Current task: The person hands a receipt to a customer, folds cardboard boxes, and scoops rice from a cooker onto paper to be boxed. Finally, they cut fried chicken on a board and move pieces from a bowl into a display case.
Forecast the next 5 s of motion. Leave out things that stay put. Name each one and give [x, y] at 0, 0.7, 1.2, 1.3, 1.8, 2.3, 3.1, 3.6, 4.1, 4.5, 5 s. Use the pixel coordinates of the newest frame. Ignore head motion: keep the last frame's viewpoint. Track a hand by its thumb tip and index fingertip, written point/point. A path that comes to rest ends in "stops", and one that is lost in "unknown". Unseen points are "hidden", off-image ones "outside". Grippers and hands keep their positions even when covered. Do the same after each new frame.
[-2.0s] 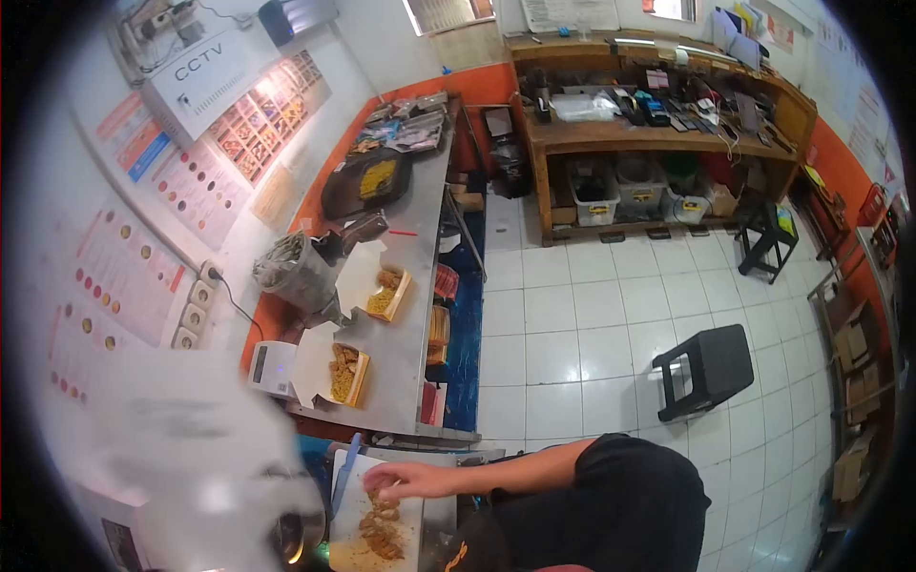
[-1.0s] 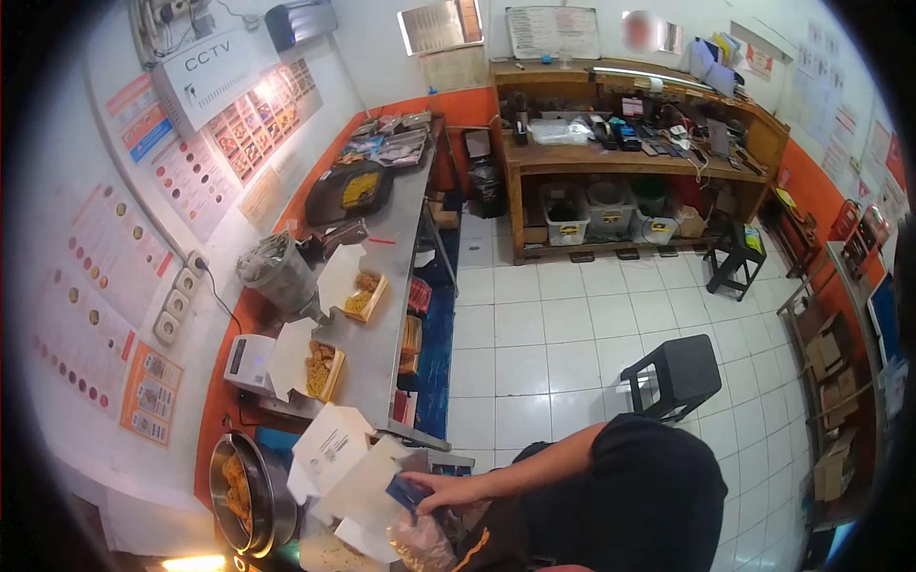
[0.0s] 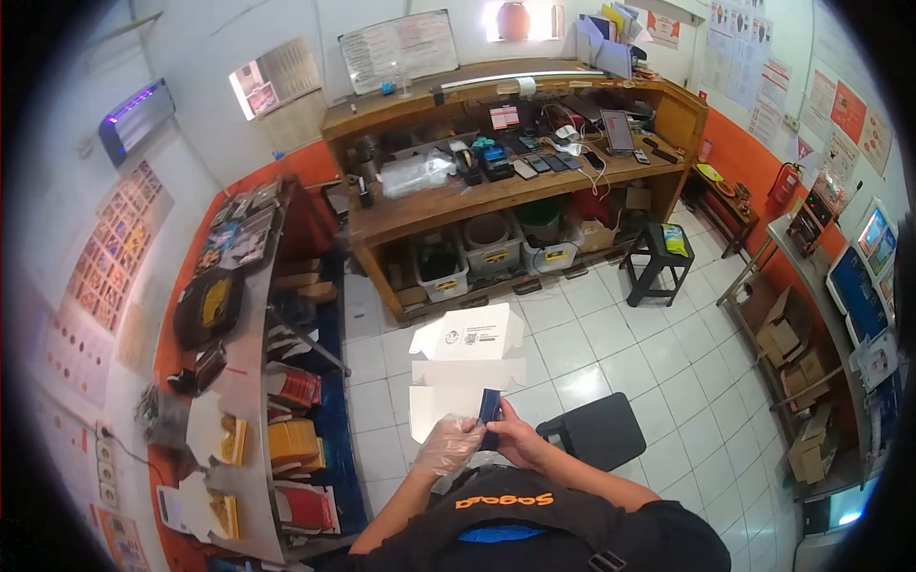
blue and orange cardboard box, white inside: [465, 369] [461, 198] [435, 179] [435, 166] [453, 145] [456, 146] [452, 149] [453, 156] [448, 157] [449, 150] [449, 161]
blue and orange cardboard box, white inside: [465, 369] [460, 195] [434, 179] [434, 168] [452, 148] [455, 149] [451, 151] [451, 159] [448, 155] [450, 147] [449, 162]
white paper receipt: [527, 87] [527, 87] [527, 87] [527, 87] [526, 86] [527, 81] [525, 68] [532, 57] [528, 56] [521, 52] [518, 53]
left hand: [485, 428]/[480, 439] [452, 222]/[449, 227] [434, 192]/[435, 196] [438, 177]/[440, 181] [458, 151]/[461, 154] [460, 153]/[465, 155] [460, 155]/[463, 159] [461, 160]/[463, 166] [465, 163]/[468, 167] [466, 152]/[468, 157] [461, 164]/[464, 171]
right hand: [490, 426]/[486, 397] [518, 216]/[520, 218] [534, 120]/[534, 119] [537, 107]/[538, 104] [532, 90]/[537, 86] [533, 80]/[534, 74] [530, 65]/[531, 58] [536, 50]/[533, 47] [534, 52]/[530, 49] [525, 49]/[522, 46] [523, 50]/[521, 45]

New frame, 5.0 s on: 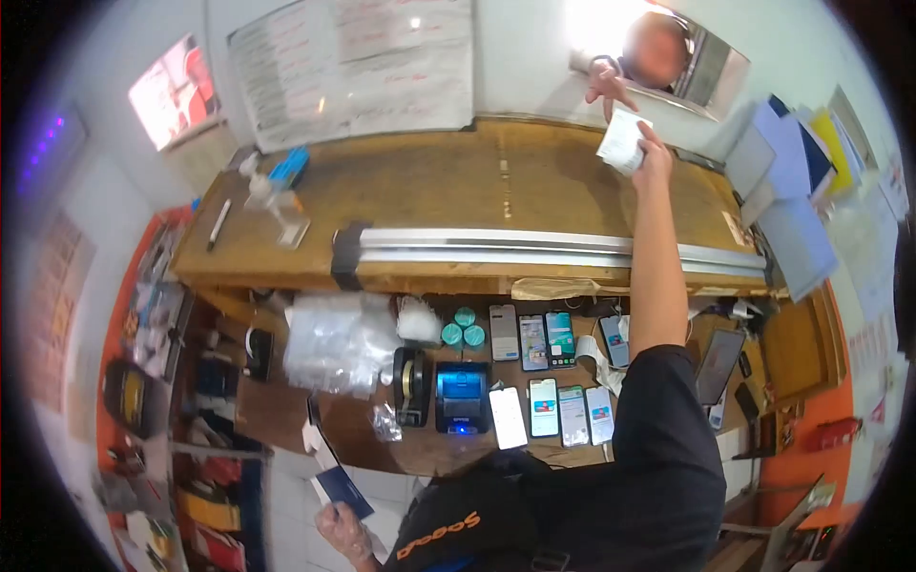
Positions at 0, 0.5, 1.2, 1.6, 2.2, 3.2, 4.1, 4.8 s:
blue and orange cardboard box, white inside: [331, 469] [317, 456] outside hidden hidden hidden hidden hidden
blue and orange cardboard box, white inside: [331, 469] [318, 455] outside outside hidden hidden hidden hidden
left hand: [341, 505]/[345, 514] [338, 494]/[343, 503] outside outside unknown
right hand: [638, 139]/[638, 121] [640, 173]/[638, 153] outside outside unknown

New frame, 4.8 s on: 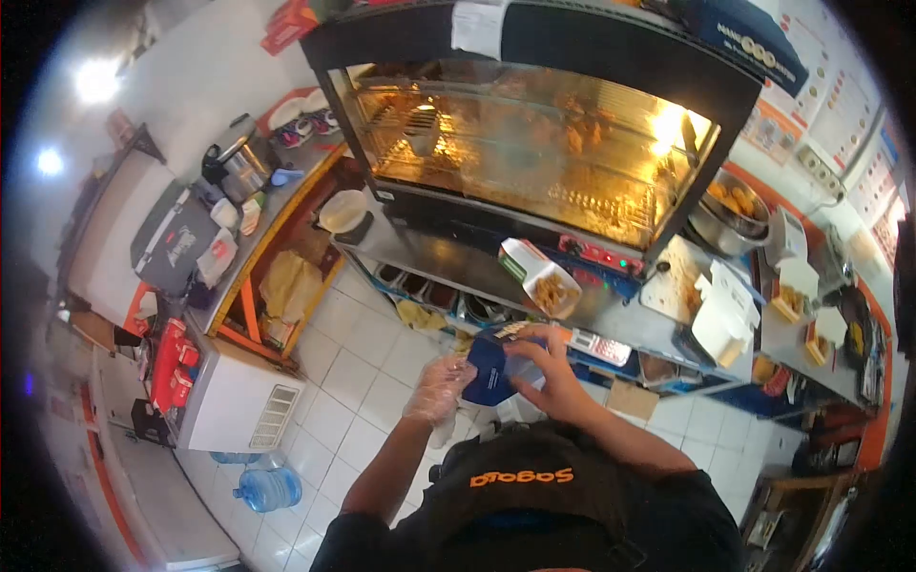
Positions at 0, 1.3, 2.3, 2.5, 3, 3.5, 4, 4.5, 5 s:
blue and orange cardboard box, white inside: [495, 365] [460, 312] [461, 234] stops
blue and orange cardboard box, white inside: [724, 317] [724, 317] [724, 317] [724, 317] [723, 319] [655, 348] [624, 370] [592, 341] [615, 344]
left hand: [477, 372]/[477, 365] [473, 317]/[470, 309] [428, 272]/[431, 279] [437, 276]/[431, 271] [537, 297]/[534, 289] [661, 370]/[658, 359] [598, 377]/[608, 381] [573, 371]/[584, 369] [580, 335]/[584, 298]
right hand: [518, 386]/[507, 351] [490, 337]/[493, 329] [595, 302]/[609, 302] [712, 346]/[719, 362] [729, 361]/[726, 366] [661, 396]/[662, 383] [624, 373]/[640, 353] [631, 388]/[650, 367] [616, 398]/[639, 360]

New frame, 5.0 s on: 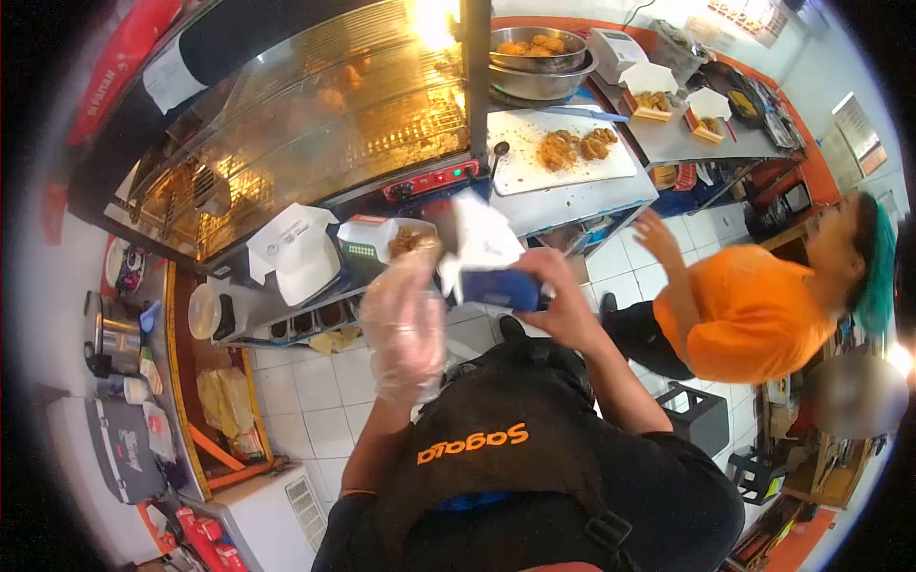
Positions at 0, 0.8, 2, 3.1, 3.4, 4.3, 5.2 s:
blue and orange cardboard box, white inside: [490, 260] [397, 350] [460, 329] [390, 413] [382, 390] [295, 362] [418, 460]
left hand: [432, 293]/[408, 256] [371, 335]/[386, 326] [441, 282]/[453, 266] [355, 433]/[355, 434] [361, 423]/[358, 425] [317, 413]/[319, 417] [393, 492]/[384, 488]
right hand: [523, 316]/[516, 268] [415, 364]/[428, 342] [470, 302]/[478, 286] [425, 272]/[425, 266] [428, 331]/[426, 334] [470, 414]/[465, 403] [477, 502]/[479, 471]

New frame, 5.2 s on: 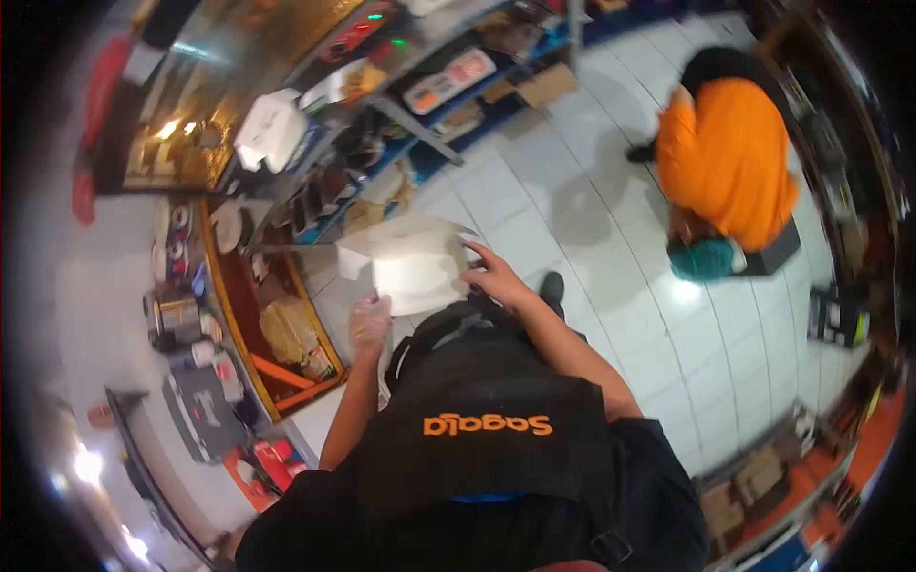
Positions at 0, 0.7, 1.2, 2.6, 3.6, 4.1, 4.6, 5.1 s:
blue and orange cardboard box, white inside: [412, 265] [283, 186] [280, 151] hidden hidden hidden hidden hidden
purple cloth: hidden [245, 409] [245, 409] [254, 410] [261, 453] stops
small dark cup: hidden hidden hidden [253, 418] [245, 436] [250, 410] stops
left hand: [382, 297]/[379, 302] [300, 362]/[305, 359] [252, 351]/[257, 348] [247, 410]/[255, 414] [240, 434]/[248, 438] [245, 410]/[251, 415] [286, 483]/[295, 486] [305, 492]/[314, 496]
right hand: [458, 277]/[461, 245] [283, 191]/[288, 188] [311, 171]/[318, 166] [239, 407]/[238, 413] [236, 439]/[237, 436] [249, 411]/[253, 408] [259, 431]/[257, 431] [278, 454]/[280, 458]

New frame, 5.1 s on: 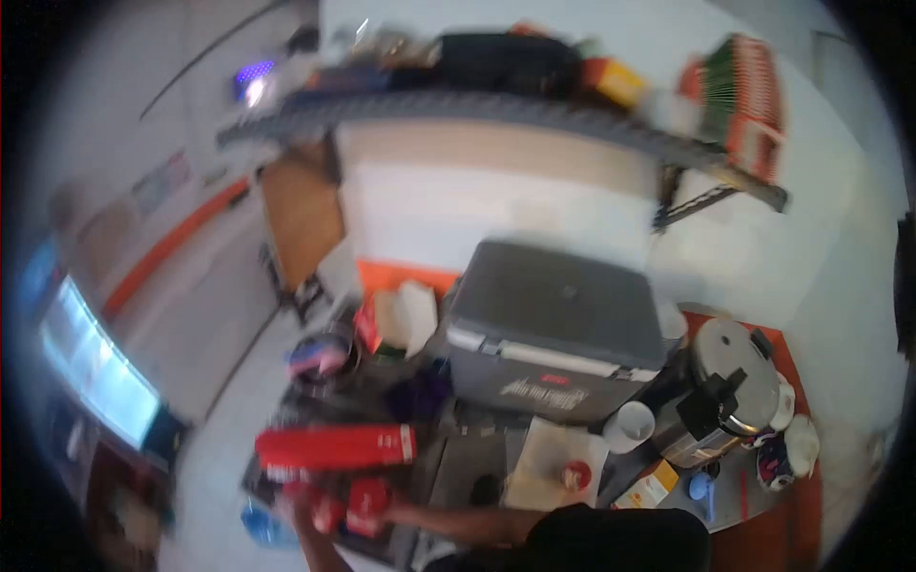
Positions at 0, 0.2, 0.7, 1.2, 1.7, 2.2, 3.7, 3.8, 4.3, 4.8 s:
short stack of red cartons with open flaps: [315, 511] [308, 499] [313, 484] [319, 475] [357, 475] [359, 479] [440, 497] [444, 487] [512, 471] [540, 473]
small red carton: [368, 506] [367, 508] [366, 509] [379, 503] [400, 503] [409, 501] [442, 504] [444, 494] [509, 475] [537, 476]
left hand: [295, 479]/[285, 482] [290, 485]/[286, 489] [311, 506]/[297, 501] [304, 505]/[296, 497] [340, 503]/[336, 494] [341, 504]/[331, 494] [442, 522]/[423, 481] [446, 519]/[419, 474] [352, 425]/[350, 424] [361, 434]/[340, 438]
right hand: [367, 517]/[369, 483] [371, 521]/[375, 486] [362, 516]/[370, 482] [389, 521]/[376, 469] [408, 519]/[389, 471] [418, 517]/[409, 469] [452, 522]/[448, 470] [452, 516]/[452, 457] [508, 489]/[519, 458] [535, 487]/[557, 459]

